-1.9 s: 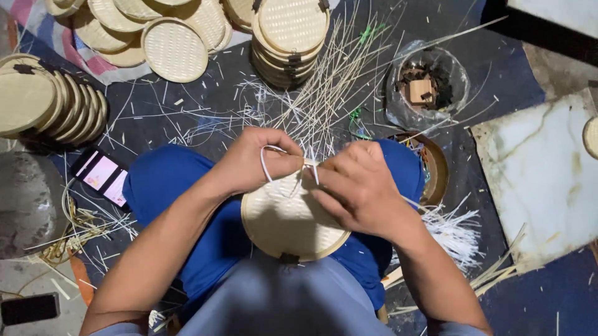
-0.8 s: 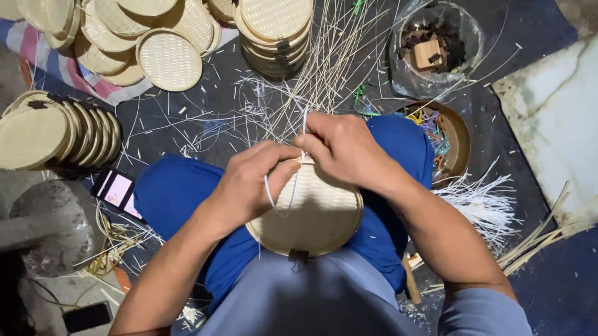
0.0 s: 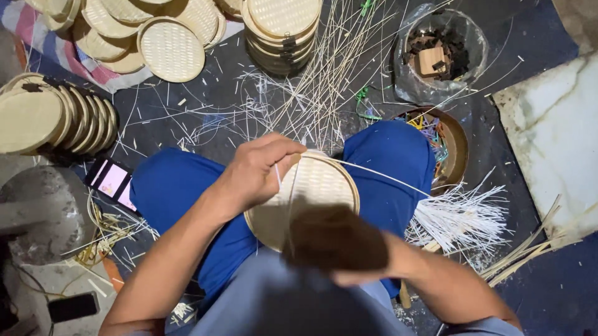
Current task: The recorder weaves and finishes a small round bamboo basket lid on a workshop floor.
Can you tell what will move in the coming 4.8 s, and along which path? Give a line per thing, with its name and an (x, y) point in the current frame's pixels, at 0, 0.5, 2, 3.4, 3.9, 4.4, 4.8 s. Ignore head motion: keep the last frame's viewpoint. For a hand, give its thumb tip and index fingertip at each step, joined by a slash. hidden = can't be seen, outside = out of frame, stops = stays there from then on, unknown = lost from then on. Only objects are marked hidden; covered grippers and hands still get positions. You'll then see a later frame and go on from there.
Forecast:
round woven bamboo lid with black clip: (302, 202) (304, 207) (301, 214) (315, 209) (312, 209) (318, 204) (320, 208)
thin white binding strip: (290, 196) (339, 170) (325, 107) hidden hidden (280, 159) (282, 174)
long thin bamboo rim strip: (374, 172) hidden (378, 184) (391, 132) (380, 125) (381, 117) (372, 122)
left hand: (300, 160)/(304, 152) (304, 167)/(308, 154) (292, 171)/(291, 162) (292, 170)/(300, 160) (288, 174)/(304, 167) (292, 193)/(303, 172) (294, 195)/(305, 177)
right hand: (310, 257)/(301, 252) (339, 169)/(334, 159) (493, 49)/(495, 18) (339, 166)/(339, 158) (329, 176)/(331, 160) (317, 175)/(318, 201) (321, 175)/(309, 181)

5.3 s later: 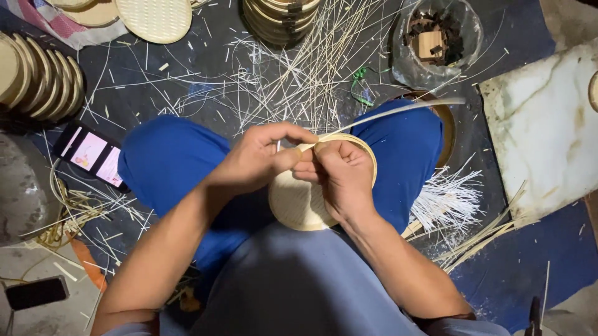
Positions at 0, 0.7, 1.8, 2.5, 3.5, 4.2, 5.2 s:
round woven bamboo lid with black clip: (320, 182) (318, 180) (311, 184) (312, 190) (283, 192) (290, 196) (291, 188)
thin white binding strip: (278, 145) hidden hidden hidden (404, 239) (394, 180) (352, 148)
long thin bamboo rim strip: (388, 112) hidden hidden (365, 152) (371, 178) (343, 169) (383, 170)
left hand: (301, 153)/(314, 140) (299, 144)/(312, 137) (302, 142)/(304, 139) (309, 140)/(311, 139) (275, 184)/(272, 158) (283, 175)/(286, 170) (285, 168)/(288, 161)
right hand: (323, 144)/(312, 153) (346, 138)/(352, 132) (327, 140)/(327, 142) (317, 122)/(305, 105) (424, 260)/(410, 256) (368, 86)/(364, 79) (287, 120)/(289, 121)

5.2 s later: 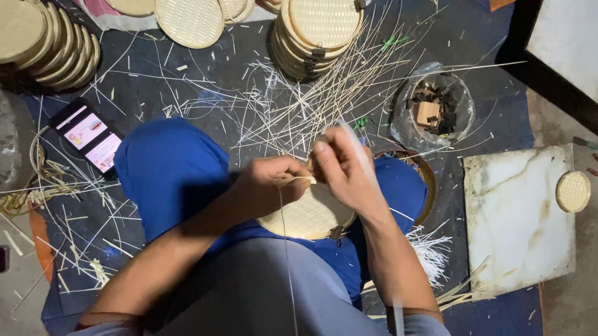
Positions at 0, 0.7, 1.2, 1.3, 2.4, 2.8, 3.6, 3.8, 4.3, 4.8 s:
round woven bamboo lid with black clip: (306, 209) (303, 190) (309, 178) (290, 148) (349, 187) (349, 188) (345, 187) (350, 188) (337, 164) (344, 173)
thin white binding strip: (374, 187) (301, 277) (334, 257) (291, 163) (405, 247) (396, 241) (389, 238) (365, 230) (326, 166) (319, 175)
long thin bamboo rim strip: (397, 213) (370, 158) (377, 149) (363, 100) hidden hidden hidden hidden (413, 144) (398, 140)
left hand: (305, 189)/(307, 183) (291, 166)/(296, 155) (296, 157)/(301, 143) (267, 124)/(271, 110) (340, 184)/(348, 168) (345, 189)/(351, 169) (342, 189)/(349, 168) (346, 192)/(351, 175) (314, 146)/(316, 135) (319, 147)/(321, 131)
right hand: (320, 146)/(321, 147) (309, 181)/(317, 179) (314, 188)/(316, 178) (330, 227)/(334, 223) (391, 166)/(398, 158) (393, 160)/(396, 153) (387, 158)/(392, 151) (371, 170)/(373, 161) (365, 179)/(374, 161) (341, 168)/(350, 152)

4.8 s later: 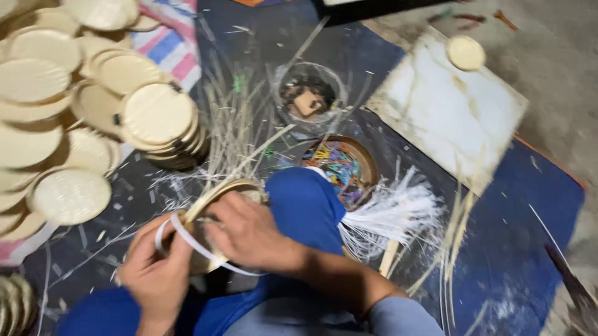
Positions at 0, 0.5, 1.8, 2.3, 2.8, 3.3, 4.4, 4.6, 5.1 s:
round woven bamboo lid with black clip: (220, 227) (207, 220) (225, 272) (232, 267) (225, 269) (227, 267) (229, 269) (234, 265) (232, 266)
thin white binding strip: (198, 247) (227, 223) (216, 214) (229, 225) (186, 250) (198, 246) (207, 244) (205, 250) (214, 260)
long thin bamboo rim strip: (243, 166) (227, 159) hidden hidden (303, 207) hidden hidden hidden hidden
left hand: (182, 227)/(172, 216) (173, 217)/(169, 207) (217, 236)/(215, 231) (223, 235)/(202, 195) (216, 226)/(215, 220) (220, 229)/(219, 223) (220, 230)/(221, 226) (221, 230)/(224, 224) (216, 235)/(218, 224)
right hand: (212, 226)/(205, 211) (216, 211)/(211, 212) (183, 184)/(176, 177) (231, 215)/(215, 210) (223, 239)/(217, 231) (239, 238)/(234, 232) (237, 236)/(214, 229) (229, 225)/(226, 217) (223, 218)/(234, 210)

